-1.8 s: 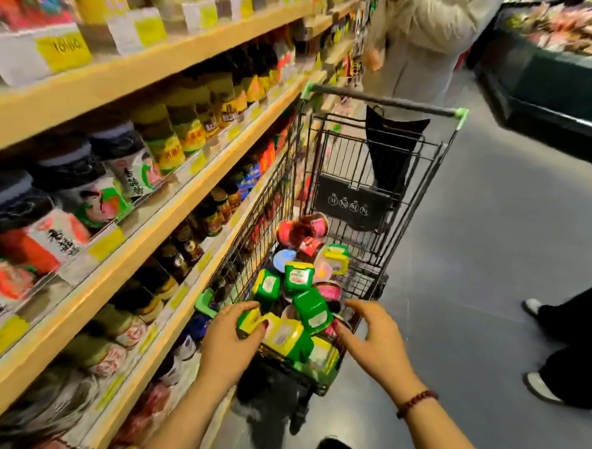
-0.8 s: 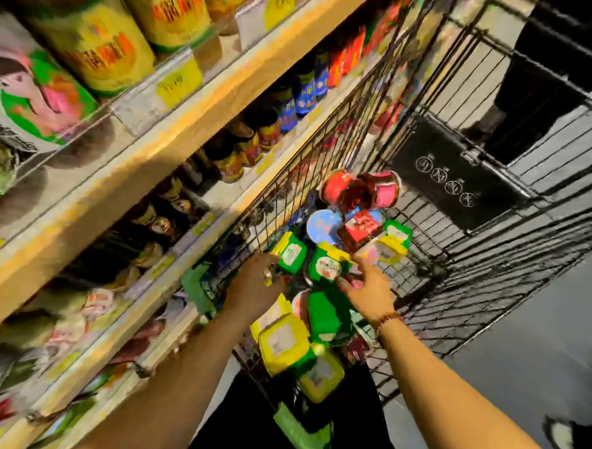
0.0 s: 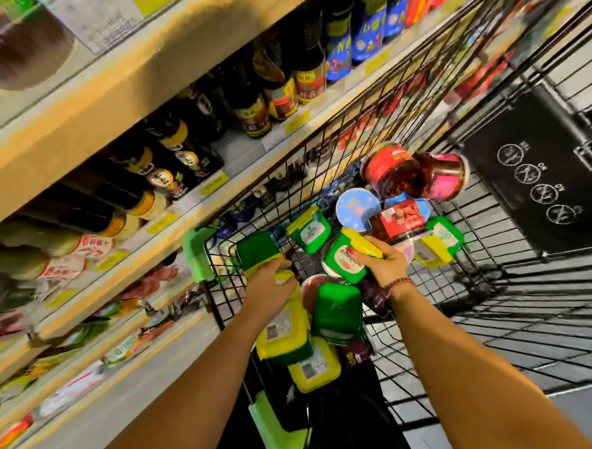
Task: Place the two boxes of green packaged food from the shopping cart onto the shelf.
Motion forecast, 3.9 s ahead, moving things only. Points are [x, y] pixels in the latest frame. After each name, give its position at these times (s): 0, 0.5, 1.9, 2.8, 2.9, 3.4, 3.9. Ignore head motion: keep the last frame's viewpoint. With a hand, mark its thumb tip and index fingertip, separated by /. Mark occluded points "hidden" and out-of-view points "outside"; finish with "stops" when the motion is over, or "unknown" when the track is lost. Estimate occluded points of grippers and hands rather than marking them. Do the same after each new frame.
green bean paste tub with yellow lid: [352, 256] [340, 260] [262, 272] [195, 300] [177, 329] outside outside
green bean paste tub with yellow lid: [338, 313] [338, 313] [335, 312] [320, 310] [320, 327] outside outside
left hand: [295, 274]/[291, 260] [315, 253]/[309, 242] [250, 256]/[269, 257] [147, 331]/[225, 258] [142, 381]/[215, 286] outside unknown
right hand: [351, 258]/[359, 240] [339, 261]/[343, 239] [334, 275]/[342, 289] [292, 363]/[346, 279] [296, 383]/[341, 295] outside/[365, 444] unknown

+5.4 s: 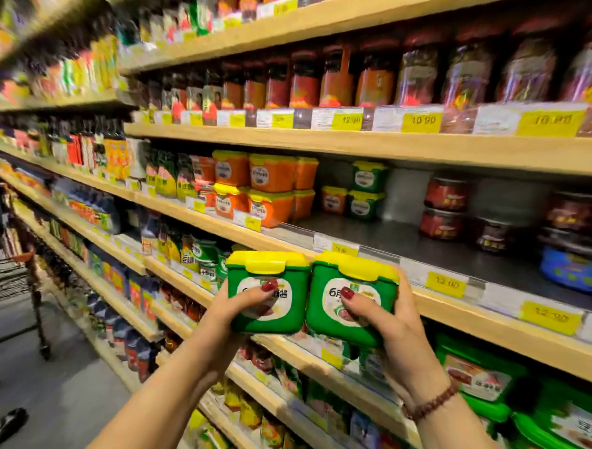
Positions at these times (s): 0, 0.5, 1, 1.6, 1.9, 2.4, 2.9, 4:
green bean paste tub with yellow lid: hidden [269, 207] [256, 199] [250, 202] [254, 200] [296, 193] [324, 188] [331, 185]
green bean paste tub with yellow lid: [352, 298] [314, 200] [296, 200] [297, 210] [290, 214] [265, 205] [265, 205] [288, 209]
right hand: [341, 306]/[355, 273] [304, 204]/[327, 190] [282, 197]/[316, 186] [297, 214]/[305, 198] [288, 219]/[299, 197] [263, 197]/[292, 176] [296, 190]/[314, 177] [306, 202]/[315, 206]

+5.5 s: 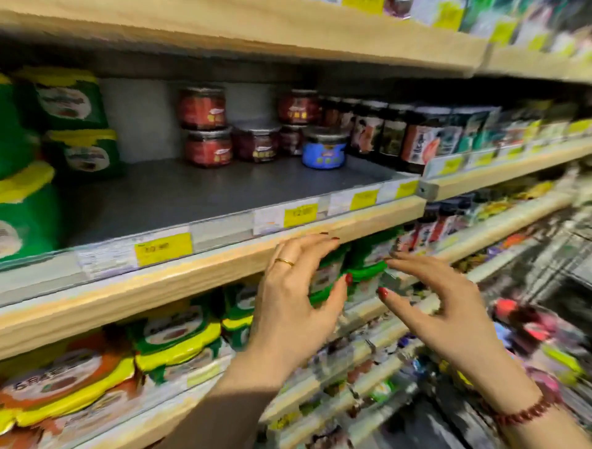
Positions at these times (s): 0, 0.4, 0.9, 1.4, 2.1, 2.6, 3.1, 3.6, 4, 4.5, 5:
green bean paste tub with yellow lid: hidden [478, 343] [478, 343] [478, 343] [478, 343] [473, 341] [469, 345] [518, 326] [532, 337] [520, 323] [501, 356]
left hand: [342, 273]/[338, 241] [507, 342]/[501, 320] [538, 369]/[537, 349] [523, 326]/[520, 310] [510, 328]/[490, 316] [503, 341]/[485, 335] [490, 335]/[475, 331] [493, 330]/[488, 328] [522, 323]/[522, 332] [525, 304]/[508, 312] [489, 343]/[496, 339]
right hand: [377, 294]/[377, 265] [589, 380]/[578, 363] outside [558, 341]/[556, 337] [512, 336]/[508, 329] [479, 346]/[475, 332] [476, 351]/[470, 332] [534, 316]/[506, 321] [556, 320]/[512, 327] [532, 329]/[517, 329] [530, 388]/[519, 374]

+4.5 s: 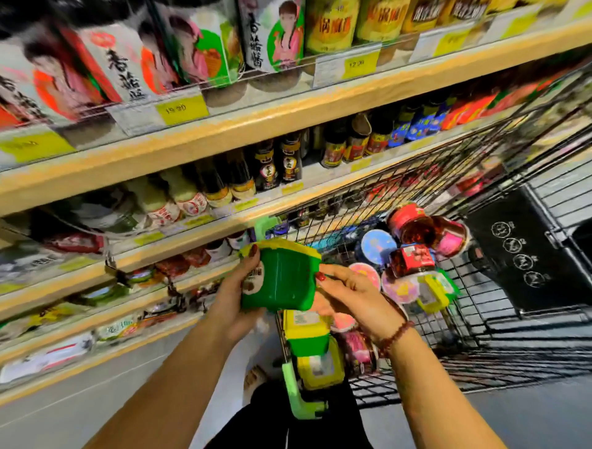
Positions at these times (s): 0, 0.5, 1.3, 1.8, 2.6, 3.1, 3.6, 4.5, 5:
green bean paste tub with yellow lid: [280, 276] [235, 314] [232, 362] [215, 379] hidden hidden hidden hidden hidden
green bean paste tub with yellow lid: [307, 331] [307, 331] [307, 324] [289, 306] hidden hidden hidden hidden hidden
left hand: [266, 259]/[285, 252] [217, 297]/[229, 294] [204, 359]/[222, 340] [178, 382]/[193, 366] unknown
right hand: [318, 280]/[308, 271] [318, 331]/[322, 310] [300, 339]/[304, 306] [333, 303]/[294, 281] unknown

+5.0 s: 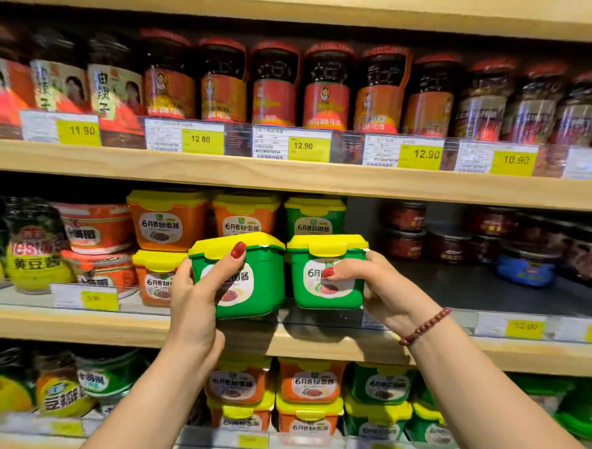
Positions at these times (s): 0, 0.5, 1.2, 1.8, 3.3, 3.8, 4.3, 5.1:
green bean paste tub with yellow lid: [238, 275] [229, 272] [225, 279] [225, 281] [322, 231] [307, 227] [307, 227] [310, 222]
green bean paste tub with yellow lid: [327, 271] [318, 266] [306, 268] [313, 278] [307, 284] stops
left hand: [247, 255]/[226, 243] [231, 249]/[201, 241] [225, 261]/[212, 246] [227, 266]/[215, 251] [302, 241]/[297, 239] [287, 243]/[285, 237] [293, 255]/[284, 234] [355, 309]/[346, 282]
right hand: [322, 282]/[322, 256] [311, 273]/[309, 264] [300, 277]/[297, 271] [310, 298]/[310, 294] [340, 251]/[336, 225] [321, 247]/[322, 232] [321, 250]/[324, 233] [398, 334]/[403, 310]

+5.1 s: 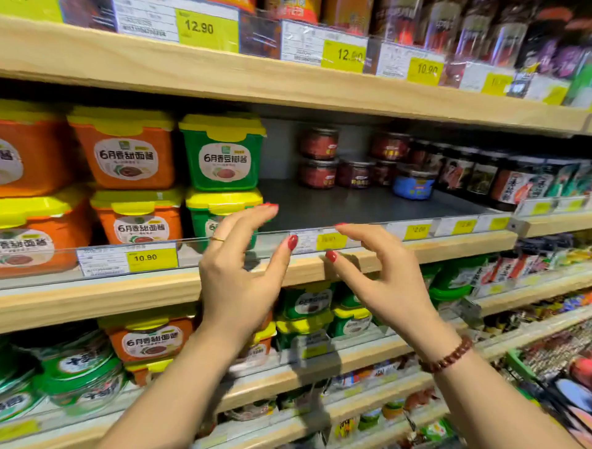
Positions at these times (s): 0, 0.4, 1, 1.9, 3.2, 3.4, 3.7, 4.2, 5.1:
left hand: [286, 236]/[275, 209] [501, 379]/[480, 350] outside outside outside outside outside outside outside
right hand: [329, 253]/[332, 230] [585, 419]/[563, 381] outside outside outside outside outside outside outside/[588, 364]

